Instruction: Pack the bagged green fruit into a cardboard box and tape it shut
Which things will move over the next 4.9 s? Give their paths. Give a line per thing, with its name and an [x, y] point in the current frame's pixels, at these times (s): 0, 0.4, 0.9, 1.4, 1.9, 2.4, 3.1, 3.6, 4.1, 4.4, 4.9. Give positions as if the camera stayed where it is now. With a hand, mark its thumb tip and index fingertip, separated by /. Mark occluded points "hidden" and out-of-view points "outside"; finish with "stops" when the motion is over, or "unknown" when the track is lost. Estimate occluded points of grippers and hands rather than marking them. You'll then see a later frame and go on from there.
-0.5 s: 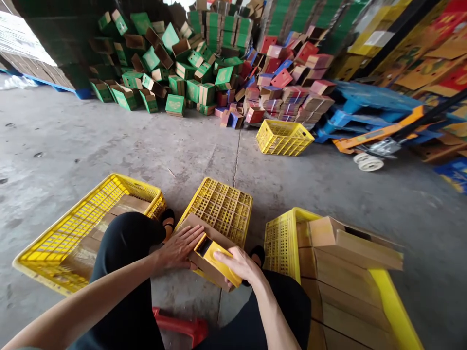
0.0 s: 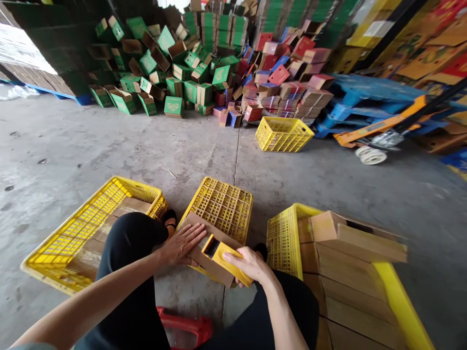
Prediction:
yellow tape dispenser: [229, 261] [227, 262] [234, 265] [232, 266] [238, 271] [237, 272] [248, 281] [249, 283] [258, 291] [255, 294] [251, 286]
left hand: [197, 268]/[205, 233] [202, 269]/[210, 242] [201, 267]/[209, 242] [202, 270]/[213, 239] [205, 269]/[214, 239] [209, 276]/[220, 248] [211, 276]/[223, 249] [216, 282]/[230, 255] [217, 285]/[231, 257] [214, 268]/[224, 246] unknown
right hand: [223, 258]/[231, 263] [222, 254]/[228, 264] [230, 259]/[238, 269] [228, 255]/[234, 266] [235, 261]/[240, 274] [233, 266]/[239, 276] [244, 273]/[252, 284] [244, 275]/[249, 286] [254, 283]/[259, 294] [254, 286]/[255, 290] [242, 277]/[241, 268]

